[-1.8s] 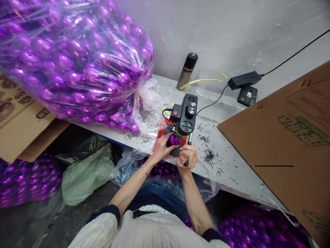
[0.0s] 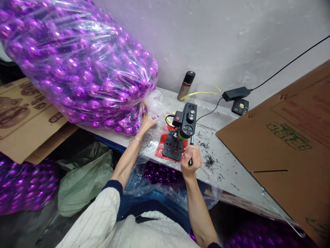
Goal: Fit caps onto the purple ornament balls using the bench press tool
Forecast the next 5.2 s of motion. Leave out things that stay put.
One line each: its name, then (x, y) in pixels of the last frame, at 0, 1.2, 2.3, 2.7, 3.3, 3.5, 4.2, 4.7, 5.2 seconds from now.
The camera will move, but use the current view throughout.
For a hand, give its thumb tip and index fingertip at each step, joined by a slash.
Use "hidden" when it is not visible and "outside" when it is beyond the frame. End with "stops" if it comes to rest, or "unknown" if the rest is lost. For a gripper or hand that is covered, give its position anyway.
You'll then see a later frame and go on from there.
black press lever handle: (191, 158) (199, 153) (190, 158) (189, 159) (187, 158) (191, 158) stops
purple ornament ball: (154, 119) (170, 144) (176, 145) (177, 145) (176, 144) (176, 145) hidden hidden hidden
left hand: (158, 117)/(155, 114) (174, 149)/(171, 138) (178, 151)/(175, 139) (178, 151)/(175, 139) (177, 150)/(175, 139) (178, 150)/(175, 138) (151, 124)/(154, 117) (146, 117)/(145, 108) (152, 128)/(153, 126)
right hand: (189, 151)/(183, 155) (196, 141)/(190, 149) (188, 153)/(183, 156) (187, 155)/(181, 157) (185, 156)/(180, 158) (190, 152)/(184, 156) stops

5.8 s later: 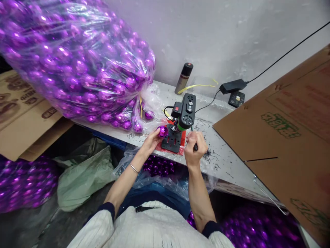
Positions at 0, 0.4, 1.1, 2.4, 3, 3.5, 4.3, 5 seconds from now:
purple ornament ball: (163, 132) (170, 136) (173, 138) (157, 148) (156, 149) (156, 149) (155, 147) (161, 136)
left hand: (161, 129)/(162, 129) (173, 140)/(169, 131) (176, 142)/(172, 131) (153, 153)/(155, 142) (159, 154)/(149, 141) (160, 154)/(154, 141) (150, 143)/(157, 144) (156, 135)/(163, 134)

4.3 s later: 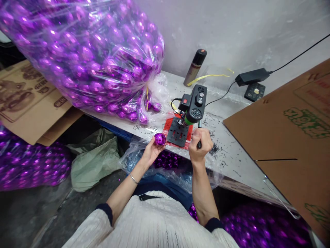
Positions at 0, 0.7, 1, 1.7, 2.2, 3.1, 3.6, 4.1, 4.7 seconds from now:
black press lever handle: (199, 141) (200, 141) (200, 137) (180, 111) (180, 111) (203, 138) stops
purple ornament ball: (160, 140) (166, 129) (164, 132) hidden hidden hidden hidden hidden hidden
purple ornament ball: hidden hidden hidden hidden hidden (164, 104) (162, 105) (165, 126) (173, 124)
left hand: (155, 135)/(162, 137) (161, 127)/(169, 127) (159, 130)/(169, 131) (158, 125)/(158, 123) (160, 112)/(159, 109) unknown
right hand: (197, 133)/(191, 138) (198, 131)/(192, 136) (191, 132)/(199, 128) unknown

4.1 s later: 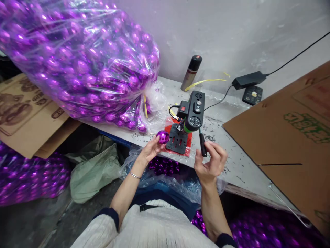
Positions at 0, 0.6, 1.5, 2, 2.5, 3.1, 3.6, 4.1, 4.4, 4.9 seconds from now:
black press lever handle: (203, 145) (202, 146) (201, 147) (193, 155) (192, 156) (196, 151) stops
purple ornament ball: (163, 137) (171, 134) (183, 137) (182, 136) (182, 136) (181, 139) hidden hidden hidden hidden
purple ornament ball: hidden hidden hidden hidden hidden hidden hidden hidden (152, 107) (161, 137)
left hand: (162, 137)/(163, 134) (169, 134)/(169, 132) (183, 144)/(179, 133) (182, 144)/(179, 133) (183, 144)/(179, 133) (183, 144)/(179, 132) (173, 166)/(171, 155) (153, 112)/(150, 105) (156, 110)/(150, 102) (159, 136)/(160, 134)
right hand: (196, 149)/(206, 142) (195, 146)/(199, 137) (195, 145)/(192, 145) (190, 150)/(187, 154) (191, 152)/(186, 154) (196, 146)/(189, 150) (195, 142)/(190, 148) (194, 143)/(188, 148) stops

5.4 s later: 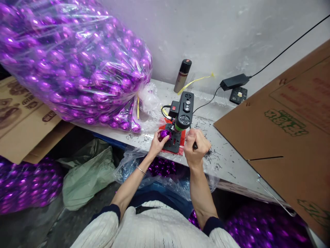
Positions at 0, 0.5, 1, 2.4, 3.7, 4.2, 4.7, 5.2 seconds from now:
black press lever handle: (194, 143) (192, 146) (186, 151) (191, 146) (186, 149) (186, 149) (192, 146) (194, 145)
purple ornament ball: (164, 135) (172, 138) (173, 138) (171, 138) hidden hidden hidden hidden
purple ornament ball: hidden hidden hidden hidden (140, 108) (148, 115) (159, 138) (159, 140)
left hand: (169, 136)/(164, 130) (175, 143)/(171, 131) (176, 144)/(173, 132) (175, 146)/(169, 132) (143, 110)/(142, 103) (154, 119)/(150, 110) (158, 136)/(159, 134) (155, 131)/(161, 138)
right hand: (190, 132)/(186, 141) (188, 137)/(184, 143) (183, 145)/(178, 150) (189, 138)/(183, 144) (184, 143)/(178, 147) (183, 143)/(178, 147) (188, 137)/(183, 144) (188, 135)/(184, 143)

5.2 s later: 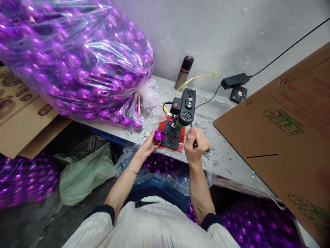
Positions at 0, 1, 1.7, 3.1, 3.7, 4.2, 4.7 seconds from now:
black press lever handle: (195, 141) (193, 143) (186, 147) (194, 144) (190, 146) stops
purple ornament ball: (159, 136) (170, 133) (173, 135) (173, 134) hidden hidden hidden
left hand: (155, 128)/(161, 135) (173, 139)/(169, 128) (176, 141)/(173, 129) (175, 140)/(172, 128) (156, 134)/(157, 131) (139, 105)/(137, 97) (144, 117)/(146, 113)
right hand: (190, 132)/(186, 139) (189, 133)/(185, 140) (185, 142)/(179, 146) (190, 137)/(184, 143) (187, 139)/(181, 145) stops

